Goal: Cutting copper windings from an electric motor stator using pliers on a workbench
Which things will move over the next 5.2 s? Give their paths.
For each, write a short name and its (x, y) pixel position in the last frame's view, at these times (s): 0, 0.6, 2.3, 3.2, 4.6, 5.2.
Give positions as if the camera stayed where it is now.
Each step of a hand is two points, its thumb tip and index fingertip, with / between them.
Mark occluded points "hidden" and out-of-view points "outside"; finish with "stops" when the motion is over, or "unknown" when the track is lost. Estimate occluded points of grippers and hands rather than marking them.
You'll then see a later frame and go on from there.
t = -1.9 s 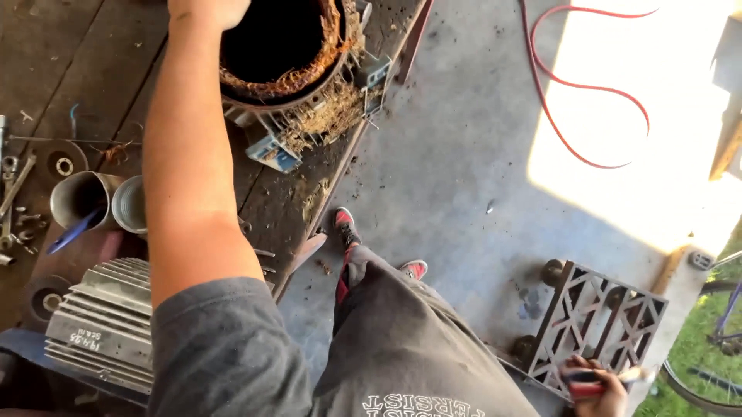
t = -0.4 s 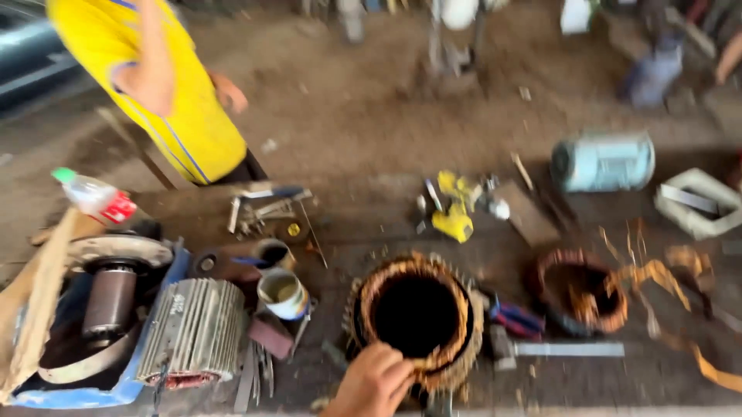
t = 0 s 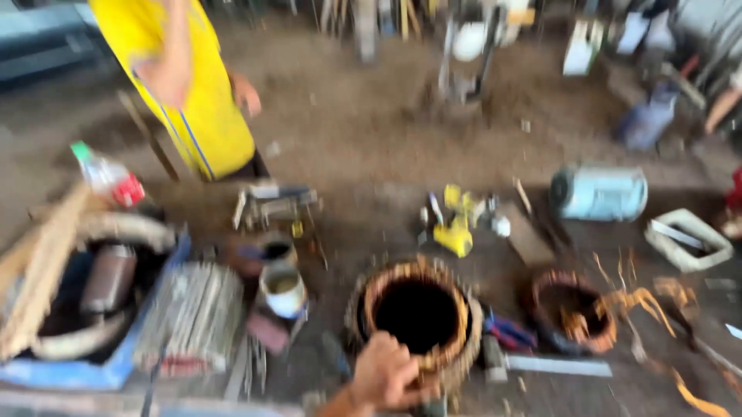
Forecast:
red and black cutting pliers: hidden outside hidden (490, 405) (462, 347) (468, 329)
left hand: (437, 394)/(401, 383) (421, 380)/(411, 371) (302, 268)/(276, 235) (405, 366)/(406, 354) (396, 342)/(404, 350) (394, 352)/(389, 346)

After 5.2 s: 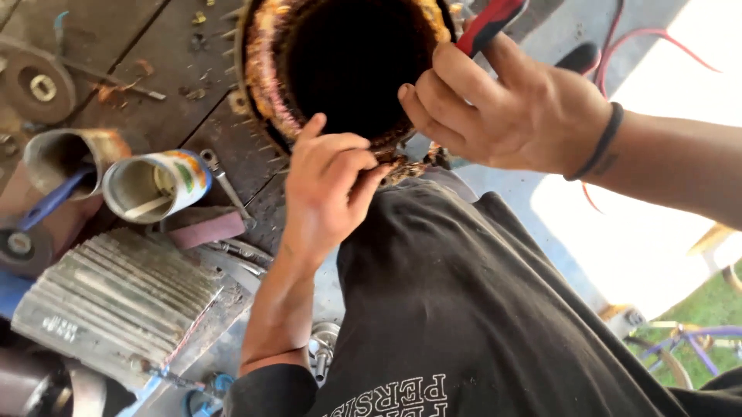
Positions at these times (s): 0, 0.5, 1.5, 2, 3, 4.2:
red and black cutting pliers: (478, 41) (466, 90) (471, 115) (484, 104) (487, 106) (479, 100)
left hand: (384, 165)/(372, 164) (373, 165)/(363, 164) (417, 178)/(393, 121) (448, 150)/(432, 94) (450, 142)/(438, 93) (420, 183)/(379, 168)
right hand: (425, 99)/(404, 85) (469, 78)/(423, 68) (480, 104)/(446, 49) (491, 110)/(458, 41) (486, 108)/(495, 68) (552, 39)/(529, 45)

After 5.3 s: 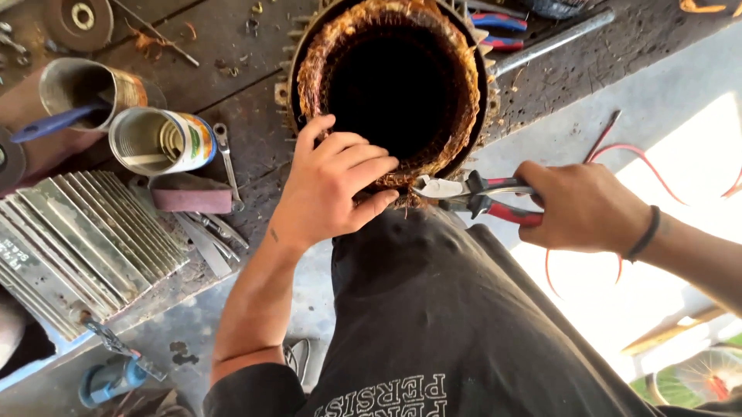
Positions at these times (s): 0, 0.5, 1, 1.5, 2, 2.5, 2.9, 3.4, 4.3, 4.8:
red and black cutting pliers: (485, 196) (476, 210) (441, 243) (410, 224) (398, 224) (437, 235) (393, 217) (388, 231) (466, 212) (467, 176)
left hand: (396, 191)/(393, 168) (384, 201)/(388, 191) (389, 196)/(399, 184) (389, 207)/(393, 198) (378, 220)/(385, 209) (377, 212)/(391, 198) (379, 204)/(392, 192) (383, 209)/(393, 193) (377, 202)/(390, 169) (376, 197)/(374, 144)
right hand: (525, 224)/(532, 195) (510, 253)/(519, 230) (427, 288)/(450, 275) (384, 255)/(403, 234) (373, 235)/(394, 223) (422, 246)/(453, 241) (364, 221)/(380, 216) (351, 240)/(372, 227) (483, 241)/(492, 216) unknown

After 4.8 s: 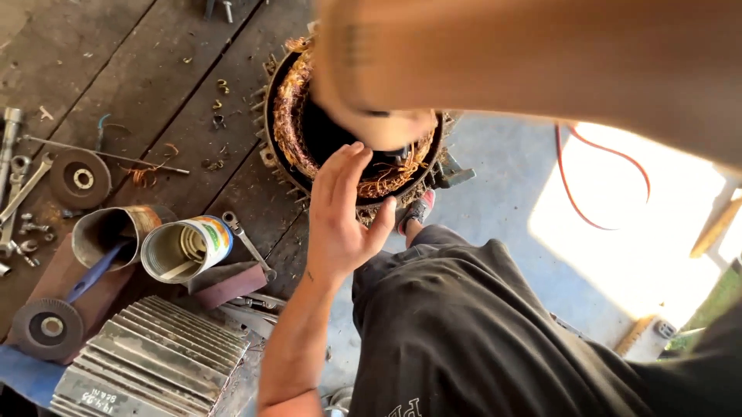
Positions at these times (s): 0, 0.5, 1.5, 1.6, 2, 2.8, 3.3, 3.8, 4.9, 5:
red and black cutting pliers: (458, 148) (443, 117) (483, 140) (501, 128) (555, 181) (504, 134) (490, 108) (478, 137) (544, 111) (546, 98)
small tuft of copper wire: (441, 171) (441, 171) (441, 171) (441, 171) (436, 170) (427, 168) (417, 169) (420, 157) (471, 241) (444, 249)
left hand: (390, 198)/(368, 154) (385, 198)/(376, 171) (471, 206)/(462, 197) (465, 214)/(454, 204) (435, 166)/(422, 158) (423, 180)/(417, 172) (413, 186)/(404, 180) (420, 172)/(413, 167) (480, 281)/(487, 290) (440, 281)/(450, 272)

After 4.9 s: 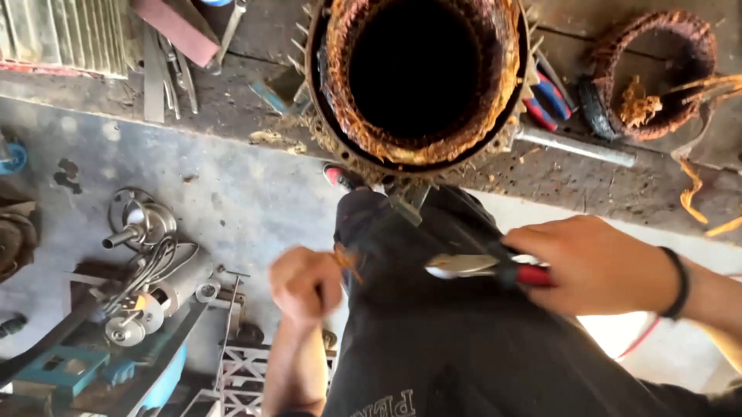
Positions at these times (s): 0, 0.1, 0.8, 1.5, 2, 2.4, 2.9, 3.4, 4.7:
red and black cutting pliers: (504, 268) (518, 264) (455, 258) (445, 272) (522, 190) (520, 193) (532, 250) (479, 216) (321, 26)
small tuft of copper wire: (345, 262) (325, 239) hidden hidden hidden hidden hidden hidden hidden
left hand: (312, 288)/(306, 299) (292, 251)/(306, 256) (321, 166)/(323, 133) (361, 175)/(355, 147) (362, 177)/(344, 125) (348, 182)/(332, 132) (346, 151)/(323, 125) (307, 128)/(319, 98) (311, 43)/(321, 29)
right hand: (531, 284)/(515, 265) (531, 281)/(509, 265) (448, 282)/(450, 261) (435, 290)/(440, 286) (517, 212)/(504, 199) (510, 204)/(509, 193) (506, 262)/(521, 231) (466, 239)/(463, 174) (331, 108)/outside

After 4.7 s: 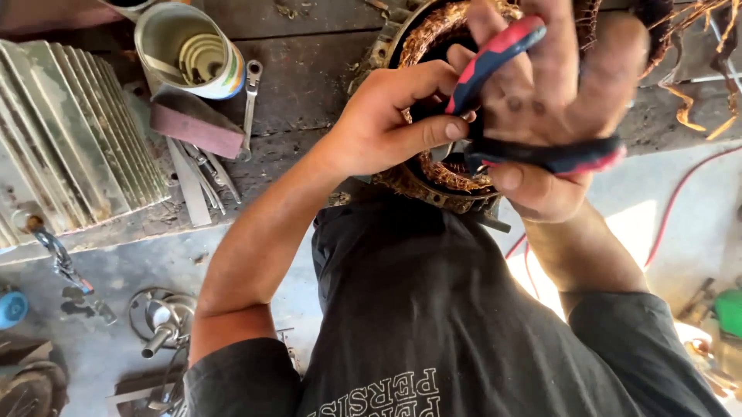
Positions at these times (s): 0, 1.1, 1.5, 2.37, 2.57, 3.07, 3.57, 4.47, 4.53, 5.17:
red and black cutting pliers: (499, 116) (498, 146) (492, 139) (510, 121) (523, 88) (513, 142) (522, 102) (624, 155) (645, 145) (526, 101)
left hand: (469, 127)/(462, 111) (468, 164)/(473, 120) (463, 160)/(471, 121) (437, 118)/(464, 103) (462, 109)/(475, 77) (506, 61)/(559, 27) (645, 13)/(605, 37) (445, 230)/(454, 214) (441, 237)/(453, 216) (412, 140)/(411, 113)
right hand: (497, 174)/(626, 31) (525, 218)/(623, 184) (523, 220)/(607, 174) (572, 87)/(535, 111) (610, 38)/(558, 26) (553, 167)/(542, 124) (636, 27)/(586, 38) (720, 178)/outside (732, 172)/outside (541, 163)/(712, 7)

